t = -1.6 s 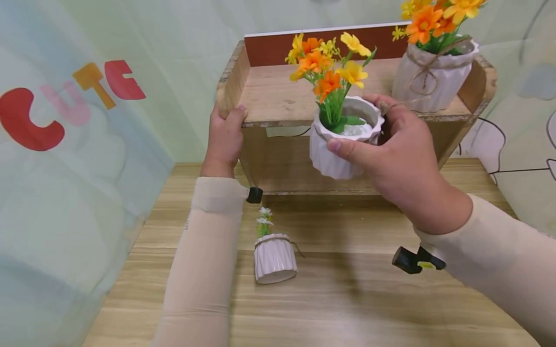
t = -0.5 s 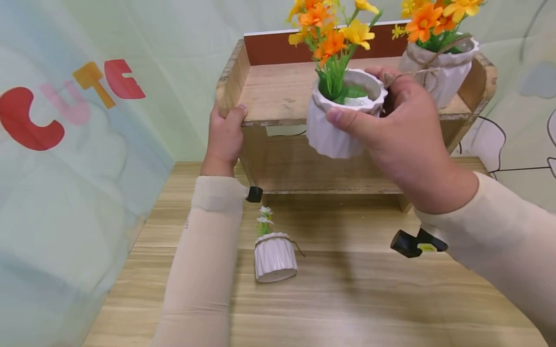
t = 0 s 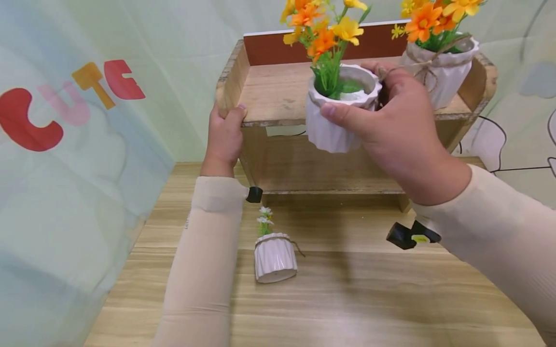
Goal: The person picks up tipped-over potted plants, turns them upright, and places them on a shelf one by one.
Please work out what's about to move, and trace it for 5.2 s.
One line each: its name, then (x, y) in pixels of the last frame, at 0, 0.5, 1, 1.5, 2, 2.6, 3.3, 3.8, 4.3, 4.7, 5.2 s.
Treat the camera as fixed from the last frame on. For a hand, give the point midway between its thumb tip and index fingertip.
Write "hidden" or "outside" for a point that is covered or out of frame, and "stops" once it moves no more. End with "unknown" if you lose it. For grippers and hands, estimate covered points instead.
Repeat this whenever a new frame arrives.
white pot with orange and yellow flowers: (341, 110) (339, 105) (339, 100) (338, 95) (336, 91) (335, 89) stops
right hand: (322, 93) (323, 88) (326, 80) (326, 74) (325, 70) (325, 69) (325, 68) (325, 68) (324, 65) (324, 65) (324, 71)

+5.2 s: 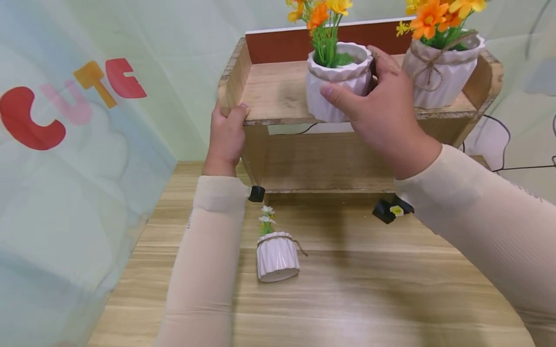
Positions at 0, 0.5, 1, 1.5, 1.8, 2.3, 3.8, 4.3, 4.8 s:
right hand: (327, 69) (330, 79) (333, 75) (335, 73) (335, 71) (339, 73) (319, 149) (311, 168) (304, 179)

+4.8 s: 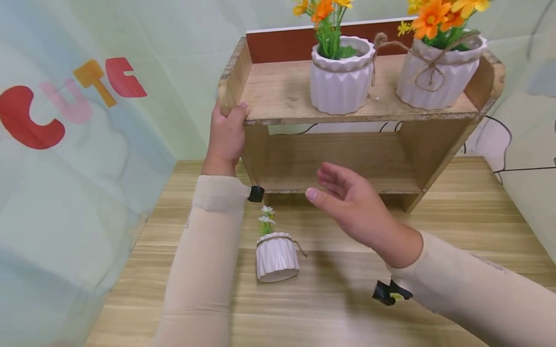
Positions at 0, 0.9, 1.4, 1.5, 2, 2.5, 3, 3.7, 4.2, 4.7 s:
right hand: (304, 179) (294, 199) (290, 209) (290, 211) (288, 220) (290, 224) (285, 228) (276, 239) (267, 247) (265, 246)

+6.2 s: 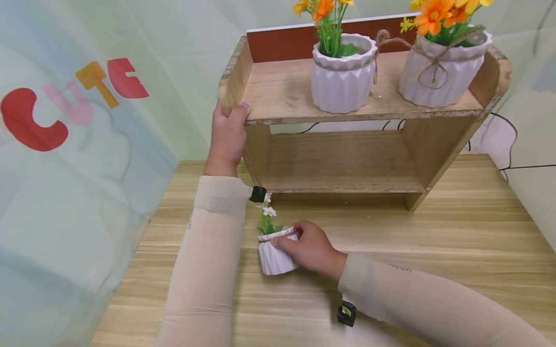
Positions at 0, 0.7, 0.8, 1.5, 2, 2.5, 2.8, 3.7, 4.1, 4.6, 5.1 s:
white pot with white daisies: (279, 250) (278, 255) (279, 257) (283, 261) stops
right hand: (271, 238) (269, 243) (269, 246) (275, 256) (280, 260) (282, 259) (280, 261) (278, 258) stops

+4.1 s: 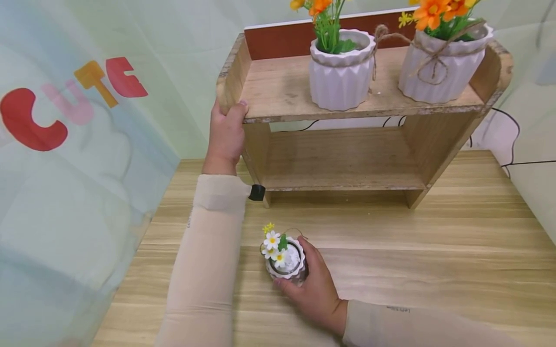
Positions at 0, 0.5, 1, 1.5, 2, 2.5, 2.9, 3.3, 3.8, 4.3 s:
white pot with white daisies: (286, 260) (286, 260) (287, 260) (287, 259) (289, 258) (289, 255) (292, 251) (296, 242) (298, 234) (297, 224)
right hand: (278, 256) (276, 255) (278, 255) (278, 254) (279, 254) (278, 249) (280, 244) (284, 235) (284, 223) (284, 212)

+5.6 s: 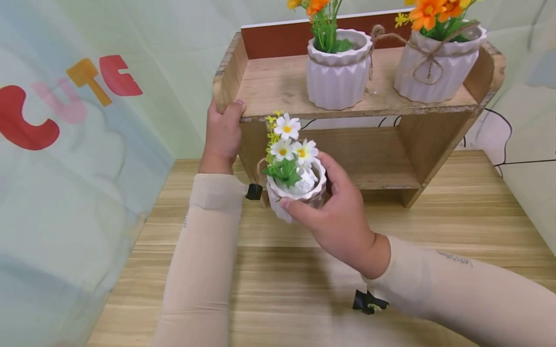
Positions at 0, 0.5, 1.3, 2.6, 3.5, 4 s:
white pot with white daisies: (296, 189) (296, 174) (293, 159) (286, 123) (285, 102) (280, 97)
right hand: (281, 176) (279, 160) (278, 144) (267, 107) (266, 85) (266, 78)

